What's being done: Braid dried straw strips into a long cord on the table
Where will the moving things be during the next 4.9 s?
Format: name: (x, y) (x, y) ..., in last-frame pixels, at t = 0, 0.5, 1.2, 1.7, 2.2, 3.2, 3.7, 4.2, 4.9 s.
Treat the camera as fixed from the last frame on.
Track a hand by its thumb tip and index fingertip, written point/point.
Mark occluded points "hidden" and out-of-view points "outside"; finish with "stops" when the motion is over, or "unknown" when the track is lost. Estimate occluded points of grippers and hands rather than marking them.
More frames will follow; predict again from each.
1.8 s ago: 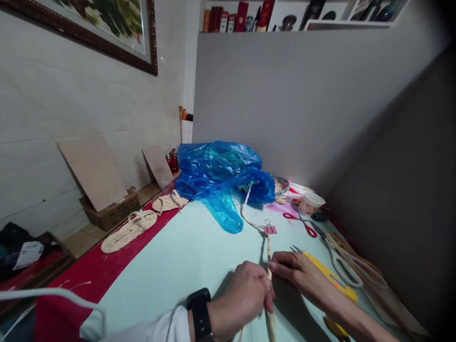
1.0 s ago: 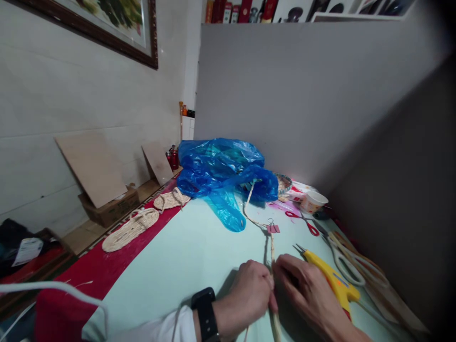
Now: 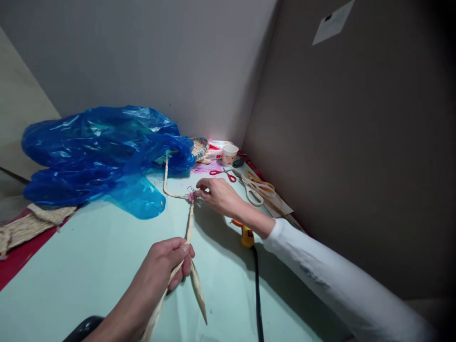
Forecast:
braided straw cord: (189, 237) (189, 237) (192, 240) (193, 241) (190, 244) (194, 241) (195, 245) (193, 244) (187, 244)
left hand: (195, 242)/(194, 258) (195, 243)/(195, 259) (196, 250)/(194, 244) (190, 252)/(189, 265) (192, 271)/(196, 281) (200, 250)/(197, 256) (198, 256)/(193, 266) (198, 251)/(196, 264) (195, 254)/(194, 260)
right hand: (199, 192)/(196, 192) (207, 199)/(201, 199) (196, 250)/(193, 263) (197, 248)/(195, 262) (195, 252)/(209, 266) (199, 254)/(197, 268) (205, 266)/(203, 272) (194, 291)/(191, 294) (199, 264)/(189, 255)

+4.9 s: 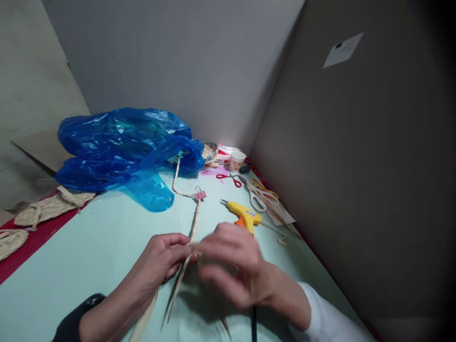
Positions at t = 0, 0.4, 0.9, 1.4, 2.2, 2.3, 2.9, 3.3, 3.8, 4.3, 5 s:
braided straw cord: (192, 237) (195, 235) (197, 232) (191, 225) (195, 197) (195, 195) stops
pink binder clip: (200, 195) (200, 194) (202, 193) (202, 187) (227, 155) (225, 159) (205, 189) stops
left hand: (199, 246)/(197, 253) (201, 246)/(196, 259) (201, 243)/(195, 258) (193, 236)/(189, 248) (197, 205)/(194, 209) (197, 203)/(194, 206) (200, 203)/(198, 203) (200, 203)/(198, 206) (200, 205)/(197, 209) (200, 207)/(198, 215) (195, 204)/(197, 208)
right hand: (205, 252)/(196, 245) (201, 194)/(201, 194) (206, 193)/(202, 193) (196, 183)/(203, 185) (219, 145)/(219, 150) (217, 156)/(219, 160) (201, 181)/(205, 188) (201, 184)/(208, 191) (201, 185)/(205, 190) (198, 186)/(202, 192) (202, 184)/(203, 186)

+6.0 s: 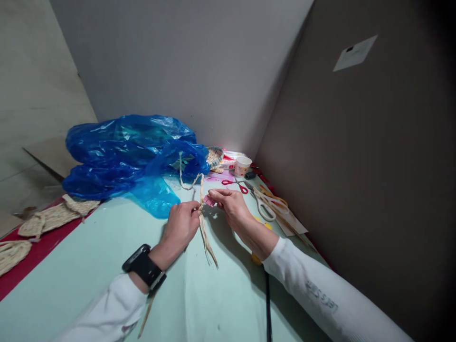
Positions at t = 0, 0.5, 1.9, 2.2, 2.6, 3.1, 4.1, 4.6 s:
left hand: (198, 212)/(203, 218) (199, 218)/(201, 224) (201, 217)/(203, 225) (204, 216)/(208, 221) (208, 214)/(208, 221) (204, 209)/(200, 217) (208, 210)/(206, 210) (208, 209)/(206, 209)
right hand: (208, 192)/(209, 196) (208, 195)/(207, 194) (218, 196)/(219, 199) (209, 203)/(213, 207) (207, 200)/(209, 203) (204, 193)/(202, 194) (202, 195)/(202, 202) (210, 213)/(210, 214)

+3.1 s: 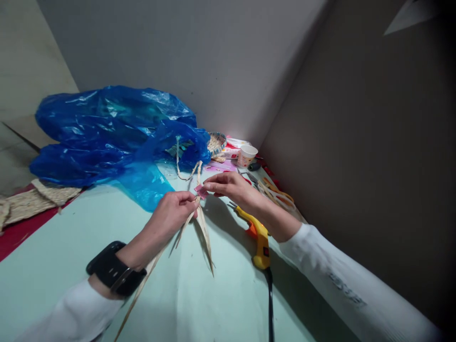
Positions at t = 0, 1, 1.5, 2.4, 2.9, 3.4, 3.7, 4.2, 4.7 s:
braided straw cord: (197, 197) (197, 196) (199, 202) (199, 201) (200, 202) (205, 205) stops
left hand: (202, 203)/(197, 212) (207, 203)/(204, 203) (206, 203)/(204, 202) (202, 209)/(198, 218) (198, 208)/(196, 220) (209, 221)/(205, 232) (207, 209)/(206, 217) (207, 209)/(200, 214) (210, 208)/(206, 213)
right hand: (203, 185)/(200, 186) (201, 187)/(200, 195) (209, 208)/(209, 208) (206, 207)/(202, 214) (209, 208)/(204, 208) (210, 210)/(203, 213) (209, 207)/(202, 213) (211, 212)/(208, 212) (212, 219)/(206, 216)

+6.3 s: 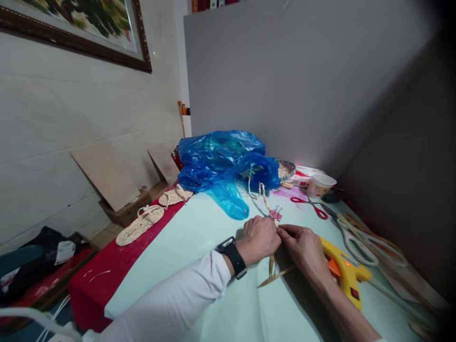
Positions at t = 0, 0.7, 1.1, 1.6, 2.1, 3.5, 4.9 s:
left hand: (274, 233)/(275, 237) (280, 225)/(275, 232) (289, 232)/(281, 235) (279, 234)/(275, 235) (285, 233)/(272, 233) (281, 234)/(276, 239) (282, 225)/(269, 233)
right hand: (280, 228)/(275, 234) (281, 229)/(276, 235) (283, 231)/(276, 236) (287, 242)/(280, 238) (272, 254)/(266, 248) (293, 254)/(286, 249) (366, 220)/(359, 222)

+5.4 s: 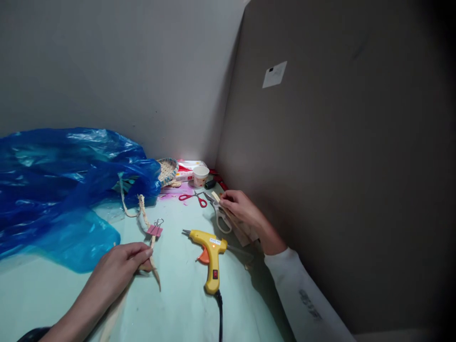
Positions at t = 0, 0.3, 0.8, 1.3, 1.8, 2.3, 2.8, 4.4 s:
braided straw cord: (152, 241) (149, 242) (146, 244) (147, 245) (148, 247) (147, 247) stops
long dried straw strip: (234, 221) (216, 274) (185, 314) (166, 321) (175, 322) (165, 326) (164, 330) (163, 335)
left hand: (154, 249)/(151, 260) (154, 250)/(149, 263) (149, 252)/(146, 253) (148, 254)/(147, 260) (153, 259)/(151, 263) (153, 259)/(147, 265) (151, 260)/(145, 266) (149, 263)/(142, 273)
right hand: (220, 202)/(219, 206) (186, 224)/(192, 228) (152, 263)/(153, 264) (159, 270)/(156, 262) (159, 261)/(157, 269) stops

